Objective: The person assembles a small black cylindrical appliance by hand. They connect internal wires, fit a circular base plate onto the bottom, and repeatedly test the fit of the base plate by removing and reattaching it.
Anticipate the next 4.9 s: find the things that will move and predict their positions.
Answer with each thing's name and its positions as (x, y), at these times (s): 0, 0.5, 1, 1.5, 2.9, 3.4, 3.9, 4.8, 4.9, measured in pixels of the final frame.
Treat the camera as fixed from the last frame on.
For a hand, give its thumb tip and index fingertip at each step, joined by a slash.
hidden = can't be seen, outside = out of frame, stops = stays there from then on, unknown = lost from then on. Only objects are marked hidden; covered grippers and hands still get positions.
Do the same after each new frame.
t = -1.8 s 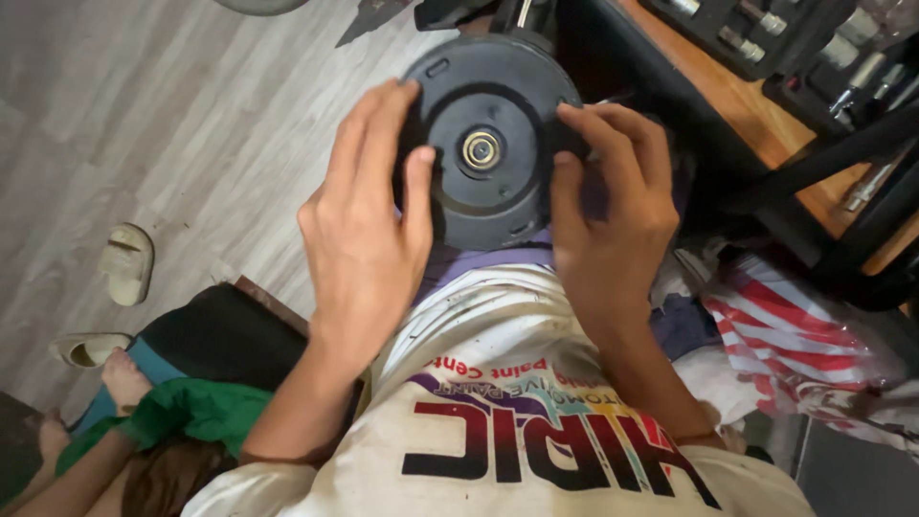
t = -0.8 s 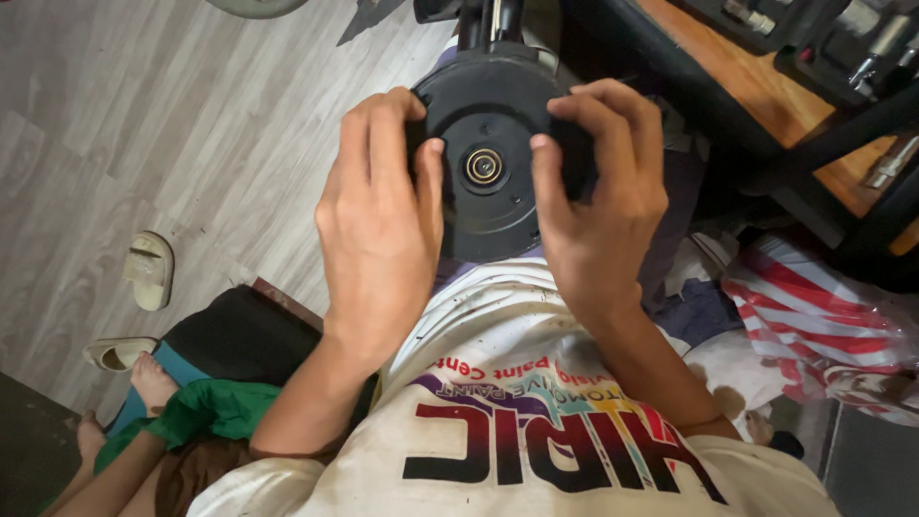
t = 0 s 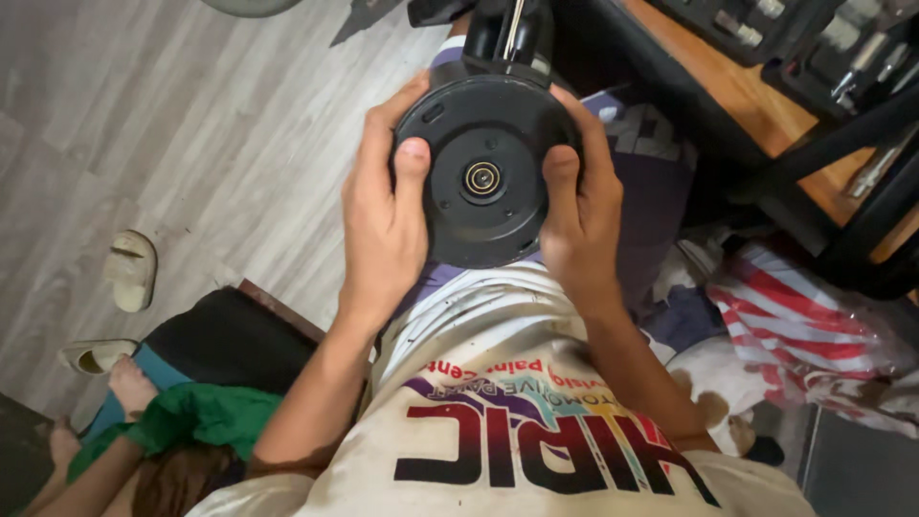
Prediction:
black electric kettle body: (491, 122) (456, 136) (495, 145) (424, 42) hidden hidden hidden outside outside
round black base plate: (484, 172) (458, 210) (511, 269) hidden hidden hidden hidden (357, 19) (336, 48)
left hand: (419, 131)/(422, 88) (450, 229)/(378, 132) (482, 275)/(433, 186) (407, 132)/(455, 88) unknown
right hand: (558, 146)/(545, 107) (579, 103)/(537, 83) outside/(514, 80) unknown

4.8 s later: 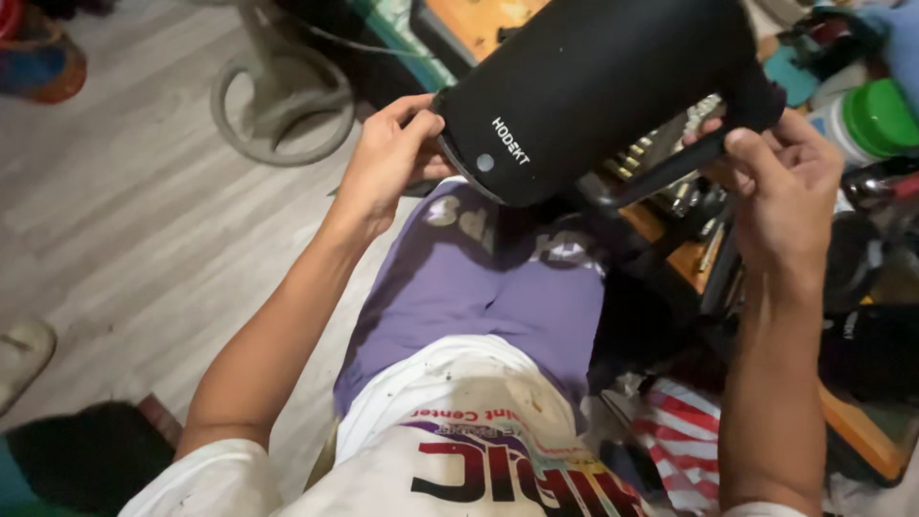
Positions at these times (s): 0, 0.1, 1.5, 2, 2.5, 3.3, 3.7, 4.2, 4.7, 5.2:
black electric kettle body: (596, 89) (559, 101) (439, 288) (438, 267) (438, 272) (437, 262) (432, 253) (439, 261) (423, 254) (431, 248)
round black base plate: (457, 155) (430, 171) (439, 269) (432, 290) (436, 290) (427, 268) (425, 255) (433, 260) (501, 235) (535, 214)
left hand: (435, 118)/(445, 106) (414, 141)/(421, 118) (445, 236)/(452, 206) (379, 235)/(398, 216) (380, 258)/(390, 237) (395, 230)/(396, 224) (385, 215)/(394, 205) (411, 204)/(437, 190) (405, 201)/(413, 200) (401, 218)/(419, 204)
right hand: (732, 143)/(726, 111) (695, 154)/(687, 137) (499, 345)/(489, 356) (481, 289)/(477, 247) (463, 260)/(472, 242) (470, 252)/(468, 220) (445, 298)/(476, 201) (467, 261)/(484, 197) (553, 209)/(545, 207) (549, 251)/(560, 208)

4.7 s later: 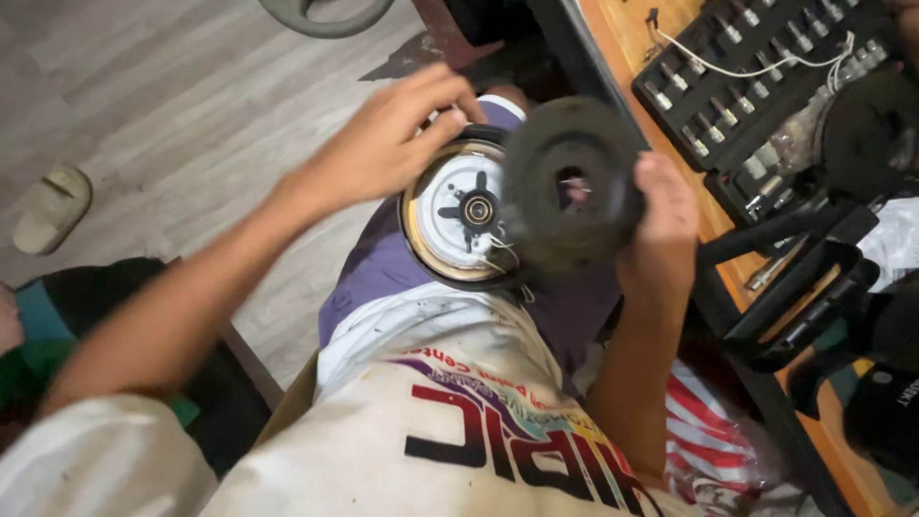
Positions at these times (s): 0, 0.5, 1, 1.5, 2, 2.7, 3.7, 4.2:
black electric kettle body: (471, 210) (484, 201) (509, 226) (490, 209) (509, 231) (514, 208) stops
round black base plate: (573, 185) (624, 164) (544, 174) (542, 153) (531, 171) (495, 211) (539, 165) (517, 207)
left hand: (463, 119)/(473, 118) (452, 141)/(479, 126) (443, 209)/(476, 118) (449, 235)/(435, 118) (487, 223)/(465, 111) (537, 136)/(552, 137) (476, 215)/(479, 83) (447, 245)/(485, 121)
right hand: (651, 166)/(640, 159) (630, 223)/(660, 165) (590, 221)/(624, 170) (597, 201)/(623, 137) (544, 248)/(622, 162) (599, 227)/(563, 206) (572, 227)/(616, 177) (509, 291)/(586, 225)

